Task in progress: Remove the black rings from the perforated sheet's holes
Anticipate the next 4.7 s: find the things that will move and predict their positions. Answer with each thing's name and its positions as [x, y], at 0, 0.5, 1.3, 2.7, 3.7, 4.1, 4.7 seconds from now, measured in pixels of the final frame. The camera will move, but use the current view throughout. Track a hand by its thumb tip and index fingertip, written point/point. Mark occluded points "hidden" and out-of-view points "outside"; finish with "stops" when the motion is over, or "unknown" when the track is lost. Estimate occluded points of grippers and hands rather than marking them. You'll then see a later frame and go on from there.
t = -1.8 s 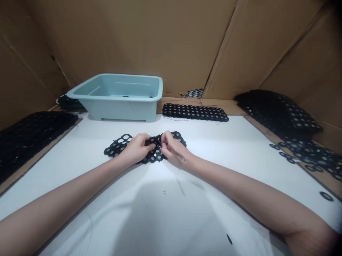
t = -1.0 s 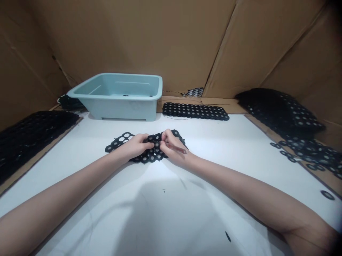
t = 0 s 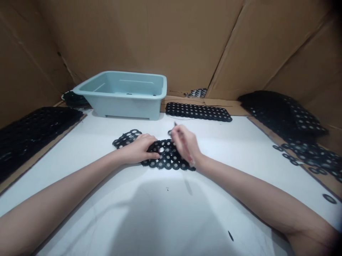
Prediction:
black perforated rubber sheet: [156, 151] [155, 148] [154, 144] stops
red craft knife: [184, 144] [234, 143] [300, 141] [191, 140] [190, 138] [188, 139] [186, 142]
left hand: [161, 155]/[156, 151] [159, 143]/[154, 148] [156, 142]/[152, 146] [155, 136]/[150, 141] [153, 147]/[157, 138] [152, 148]/[154, 142] [154, 149]/[158, 141]

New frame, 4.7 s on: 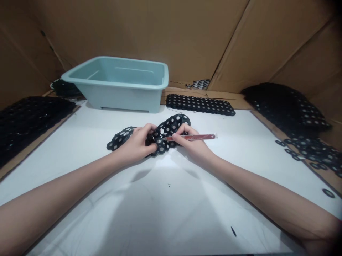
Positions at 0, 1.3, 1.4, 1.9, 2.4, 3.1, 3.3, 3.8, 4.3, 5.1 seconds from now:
red craft knife: [190, 137] [184, 147] [185, 145] [192, 140] [190, 152] [196, 140] [201, 135] [202, 134] [202, 135] [201, 137]
left hand: [155, 144]/[159, 135] [161, 143]/[158, 134] [161, 143]/[158, 135] [159, 147]/[157, 147] [164, 146]/[156, 147] [165, 146]/[160, 147] [165, 146]/[161, 146] [165, 145]/[159, 146] stops
right hand: [173, 134]/[179, 137] [167, 140]/[170, 142] [168, 139]/[171, 142] [173, 137]/[169, 131] [172, 147]/[164, 136] [176, 141]/[177, 122] [180, 136]/[180, 117] [181, 136]/[179, 120] stops

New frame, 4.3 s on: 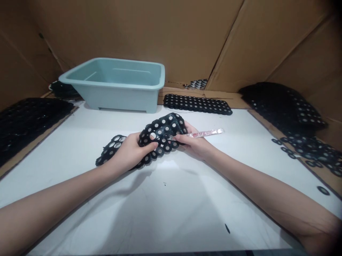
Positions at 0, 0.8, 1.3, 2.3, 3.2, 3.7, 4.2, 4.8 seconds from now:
black perforated rubber sheet: [148, 140] [147, 139] [147, 140] [148, 141] [145, 152] [145, 153] [147, 147] [147, 150]
red craft knife: [197, 134] [195, 136] [198, 134] [197, 136] [195, 135] [195, 137] [194, 145] [197, 133]
left hand: [159, 143]/[155, 145] [161, 144]/[154, 144] [159, 143]/[155, 139] [159, 142]/[157, 135] [160, 136]/[156, 140] [161, 137]/[158, 138] [162, 139]/[157, 147] [158, 131]/[160, 133]
right hand: [175, 137]/[171, 123] [175, 136]/[173, 121] [177, 130]/[176, 121] [175, 134]/[174, 124] [174, 134]/[174, 130] [174, 134]/[174, 132] [169, 137]/[166, 133] [176, 130]/[181, 131]

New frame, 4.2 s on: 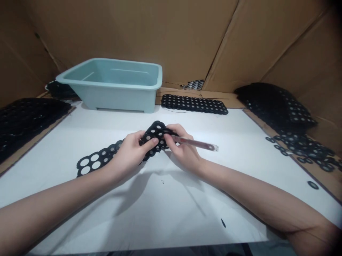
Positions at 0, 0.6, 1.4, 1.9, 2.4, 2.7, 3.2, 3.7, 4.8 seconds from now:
black perforated rubber sheet: [145, 146] [145, 149] [146, 148] [147, 147] [145, 148] [145, 150] [150, 155] [153, 151] [147, 153]
red craft knife: [191, 142] [194, 131] [190, 139] [209, 124] [186, 133] [188, 130] stops
left hand: [160, 138]/[155, 145] [156, 130]/[158, 132] [159, 137]/[161, 140] [156, 132]/[159, 133] [156, 133]/[160, 131] [157, 134]/[157, 128] [151, 130]/[150, 139] [154, 140]/[155, 142] [148, 136]/[146, 142]
right hand: [167, 136]/[163, 131] [173, 129]/[178, 130] [166, 133]/[170, 136] [191, 117]/[189, 120] [186, 121]/[180, 119] [163, 139]/[167, 145] [161, 155]/[161, 149] [161, 147]/[160, 145] [164, 149]/[165, 142]

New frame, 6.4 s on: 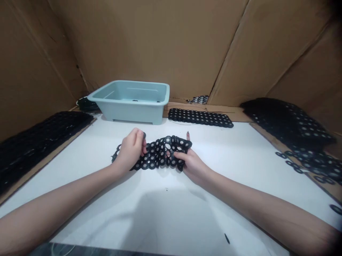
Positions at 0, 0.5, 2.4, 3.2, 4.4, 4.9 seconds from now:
left hand: [144, 131]/[144, 141] [160, 150]/[157, 158] [167, 160]/[164, 154] [162, 149]/[160, 154] [153, 140]/[154, 150] [165, 162]/[154, 156]

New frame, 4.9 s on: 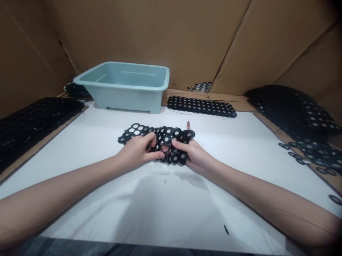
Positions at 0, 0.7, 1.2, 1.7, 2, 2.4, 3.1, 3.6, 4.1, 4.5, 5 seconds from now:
black perforated rubber sheet: [159, 141] [158, 143] [163, 141] [162, 144] [167, 148] [167, 148] [167, 148] [167, 150] [167, 149] [164, 150] [165, 148]
small bunch of black rubber rings: hidden [142, 128] [123, 124] [139, 122] [159, 140] [165, 148] hidden hidden hidden hidden hidden
left hand: [164, 154]/[152, 148] [141, 120]/[140, 131] [121, 121]/[118, 114] [144, 124]/[139, 110] [162, 143]/[163, 127] [169, 152]/[169, 134] [127, 132]/[129, 130] [123, 140]/[127, 132] [125, 141]/[131, 135] [122, 139]/[128, 134] [121, 141]/[125, 137]
right hand: [171, 139]/[170, 137] [173, 136]/[174, 137] [195, 124]/[197, 119] [186, 136]/[183, 131] [169, 149]/[167, 139] [167, 154]/[164, 144] unknown

